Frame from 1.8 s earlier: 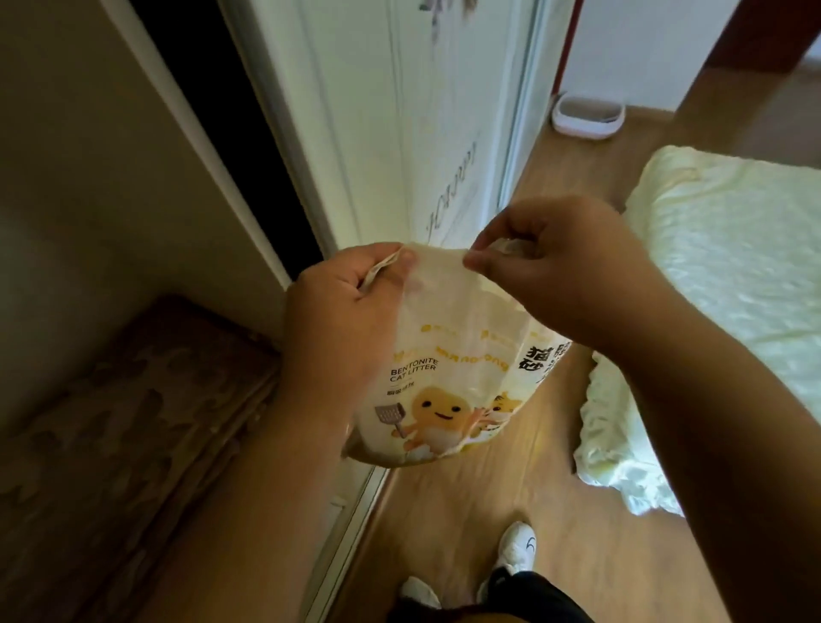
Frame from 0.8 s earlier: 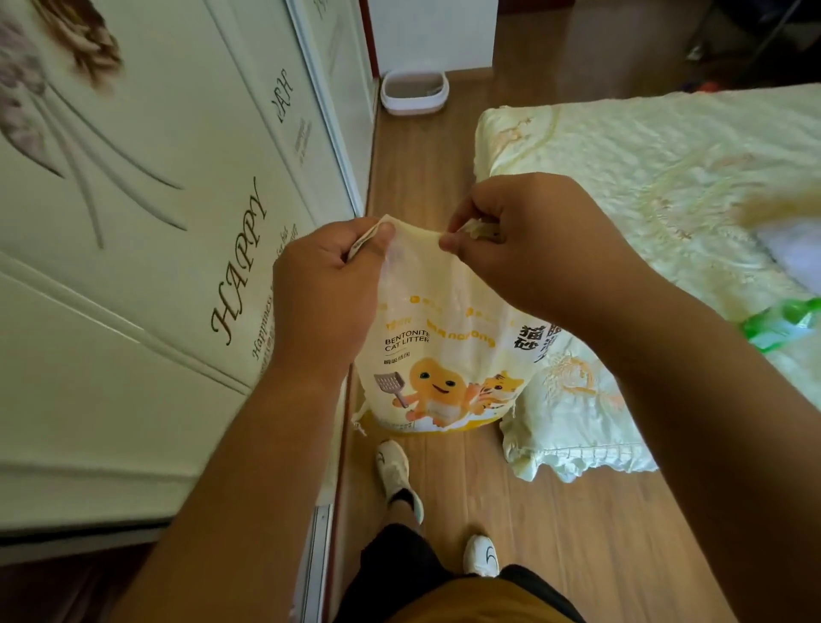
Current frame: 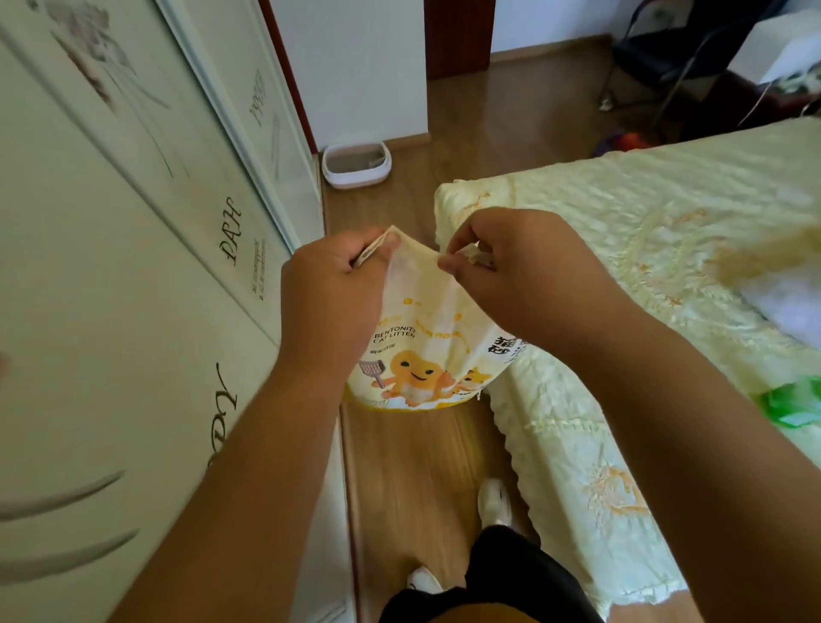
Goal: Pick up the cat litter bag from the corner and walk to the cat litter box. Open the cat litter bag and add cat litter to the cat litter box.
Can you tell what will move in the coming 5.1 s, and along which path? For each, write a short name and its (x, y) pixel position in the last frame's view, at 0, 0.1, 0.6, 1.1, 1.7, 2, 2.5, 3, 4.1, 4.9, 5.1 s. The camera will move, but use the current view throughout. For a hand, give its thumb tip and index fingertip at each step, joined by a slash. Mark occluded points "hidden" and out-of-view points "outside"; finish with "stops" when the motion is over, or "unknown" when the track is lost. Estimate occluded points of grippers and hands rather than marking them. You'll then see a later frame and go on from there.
white and yellow cat litter bag: (430, 331) (426, 295) (445, 187) (422, 117) (374, 71) (376, 51) (384, 16) (365, 7) (345, 12) (353, 84) (360, 107)
left hand: (387, 230)/(392, 228) (386, 194)/(392, 195) (392, 121)/(394, 126) (385, 66)/(388, 69) (353, 29)/(358, 34) (354, 12)/(358, 25) outside outside outside/(333, 1) (346, 81)/(347, 84) (353, 103)/(354, 106)
right hand: (444, 253)/(451, 255) (440, 213)/(446, 217) (432, 117)/(440, 127) (416, 64)/(426, 72) (376, 33)/(381, 40) (376, 15)/(381, 21) outside outside outside/(347, 0) (356, 79)/(357, 81) (363, 102)/(364, 104)

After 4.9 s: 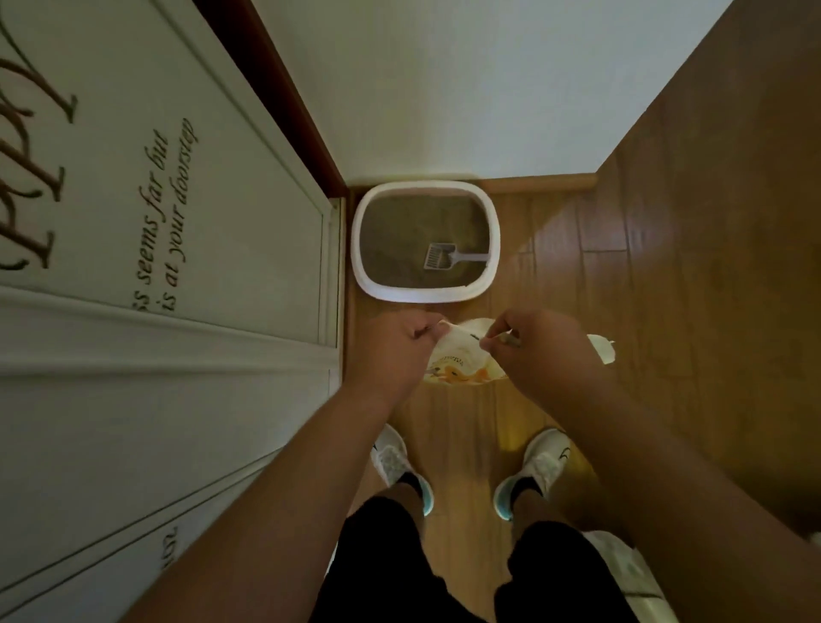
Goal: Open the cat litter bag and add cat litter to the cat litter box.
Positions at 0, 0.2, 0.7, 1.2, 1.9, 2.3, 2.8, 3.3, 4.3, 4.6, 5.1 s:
white and yellow cat litter bag: (467, 352) (471, 345) (465, 323) (465, 309) (473, 304) (479, 304) (487, 306) (491, 309) stops
left hand: (440, 323)/(444, 315) (448, 323)/(451, 317) (449, 297)/(452, 294) (451, 269)/(456, 261) (436, 263)/(446, 260) (470, 284)/(491, 255) (488, 278)/(487, 274) (481, 278)/(495, 264) (505, 279)/(510, 269) (502, 281)/(510, 272) (505, 281)/(509, 289)
right hand: (485, 338)/(488, 339) (483, 335)/(483, 334) (474, 307)/(474, 306) (472, 274)/(469, 265) (497, 275)/(510, 248) (501, 270)/(499, 248) (509, 277)/(507, 248) (518, 275)/(519, 261) (514, 275)/(520, 257) (512, 275)/(511, 262) (513, 273)/(505, 261)

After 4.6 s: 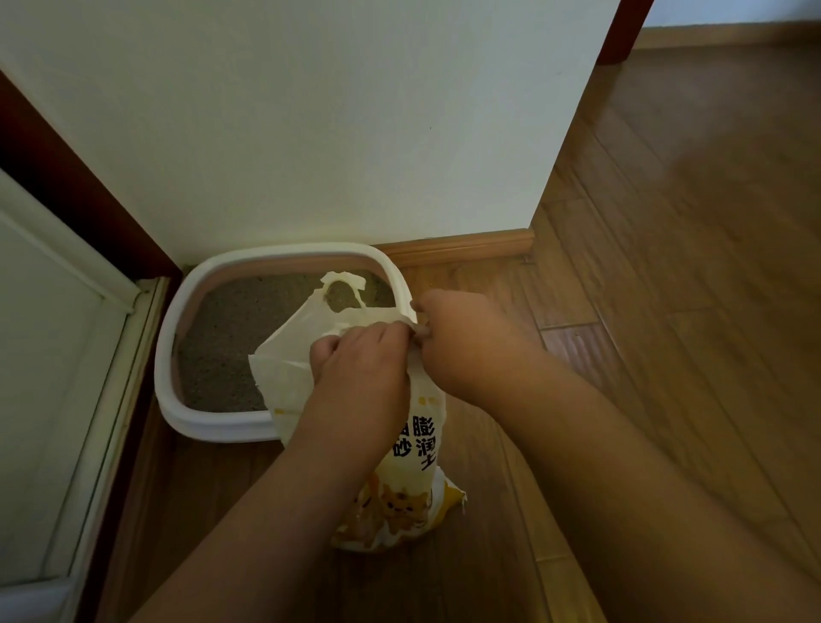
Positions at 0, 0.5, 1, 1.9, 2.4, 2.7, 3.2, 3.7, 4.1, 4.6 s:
white and yellow cat litter bag: (391, 424) (381, 433) (273, 420) (187, 361) (141, 353) (168, 319) (236, 240) (266, 275) (292, 279) (306, 307)
left hand: (402, 353)/(415, 332) (403, 350)/(413, 364) (318, 291)/(297, 337) (93, 152)/(5, 208) outside outside outside/(53, 30) (146, 87)/(134, 108) (186, 108)/(171, 130) (218, 153)/(210, 170)
right hand: (419, 336)/(414, 312) (414, 323)/(398, 306) (374, 394)/(355, 343) (330, 453)/(339, 372) (306, 416)/(320, 384) (321, 389)/(336, 357) (387, 312)/(401, 309) (406, 326)/(419, 326) (428, 323)/(439, 326) (428, 338)/(439, 334)

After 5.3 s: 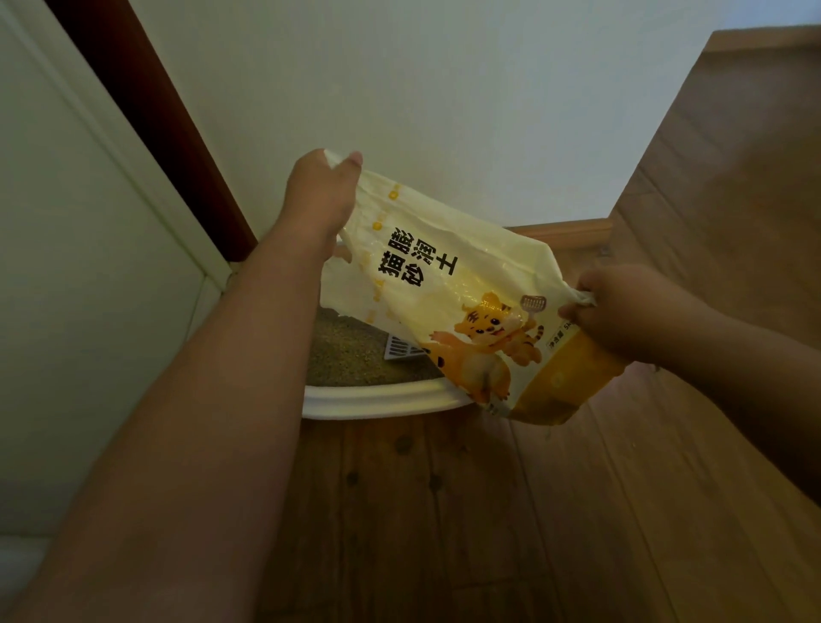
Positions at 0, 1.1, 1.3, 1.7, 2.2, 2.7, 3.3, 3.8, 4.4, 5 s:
white and yellow cat litter bag: (443, 293) (471, 300) (471, 301) (469, 302) (483, 302) (483, 300) (483, 296) (478, 305) (467, 302) (468, 317)
left hand: (357, 151)/(353, 171) (360, 182)/(358, 202) (357, 185)/(356, 205) (350, 200)/(347, 222) (359, 210)/(355, 231) (356, 208)/(351, 229) (356, 206)/(338, 221) (356, 223)/(334, 233) (336, 222)/(316, 234) (347, 262)/(322, 277)
right hand: (560, 306)/(575, 308) (582, 289)/(608, 289) (582, 283)/(605, 282) (575, 272)/(601, 274) (588, 262)/(609, 249) (586, 258)/(606, 246) (586, 249)/(607, 240) (574, 255)/(596, 245) (555, 248)/(580, 236) (561, 261)/(585, 246)

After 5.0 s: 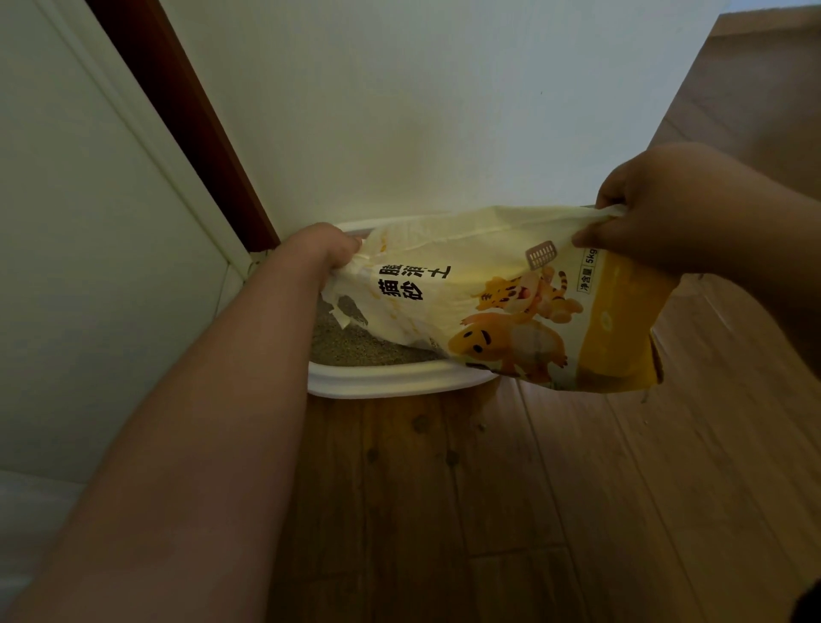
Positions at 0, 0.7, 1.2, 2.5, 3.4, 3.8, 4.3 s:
white and yellow cat litter bag: (485, 293) (476, 304) (477, 306) (498, 324) (569, 294) (554, 312) (553, 312)
left hand: (366, 245)/(342, 261) (348, 236)/(345, 253) (346, 241)/(351, 252) (429, 158)/(415, 187) (521, 218)/(498, 196) (400, 265)/(399, 272) (426, 257)/(426, 271)
right hand: (575, 231)/(597, 217) (564, 242)/(586, 224) (568, 245)/(589, 226) (592, 335)/(581, 323) (560, 200)/(540, 200) (574, 200)/(561, 201) (554, 211)/(538, 194)

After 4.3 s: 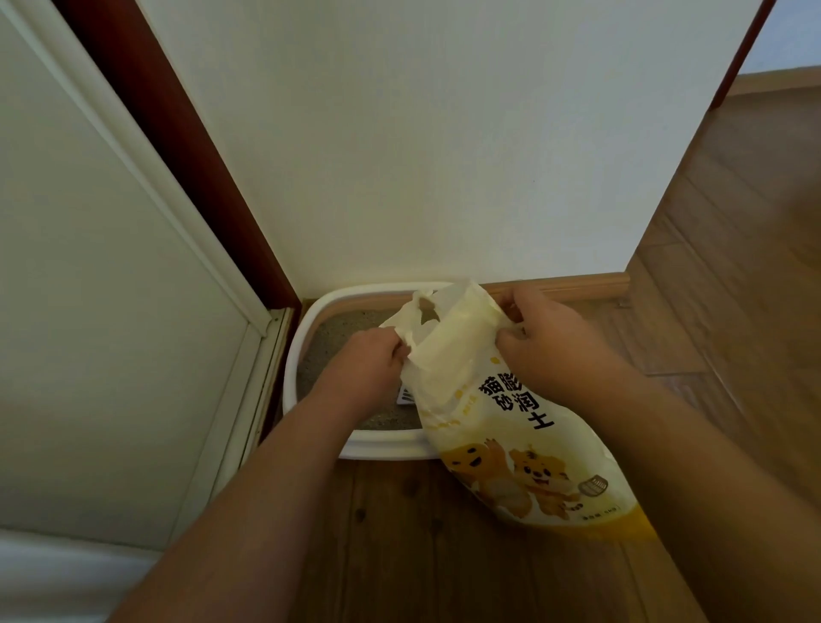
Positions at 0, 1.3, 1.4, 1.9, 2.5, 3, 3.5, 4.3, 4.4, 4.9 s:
white and yellow cat litter bag: (507, 411) (518, 378) (515, 378) (530, 396) (535, 400) (529, 399) (533, 397) (590, 288) (581, 281) (570, 269)
left hand: (400, 347)/(401, 358) (419, 337)/(387, 343) (426, 334)/(392, 339) (466, 362)/(442, 317) (480, 385)/(479, 361) (496, 421)/(489, 391) (495, 398)/(493, 395) (545, 285)/(536, 283) (536, 280)/(525, 280) (516, 267)/(515, 268)
right hand: (502, 324)/(492, 306) (605, 262)/(598, 294) (610, 264)/(603, 290) (603, 308)/(599, 321) (586, 318)/(594, 315) (575, 369)/(575, 349) (589, 368)/(578, 362) (668, 264)/(653, 277) (658, 262)/(641, 271) (631, 260)/(618, 257)

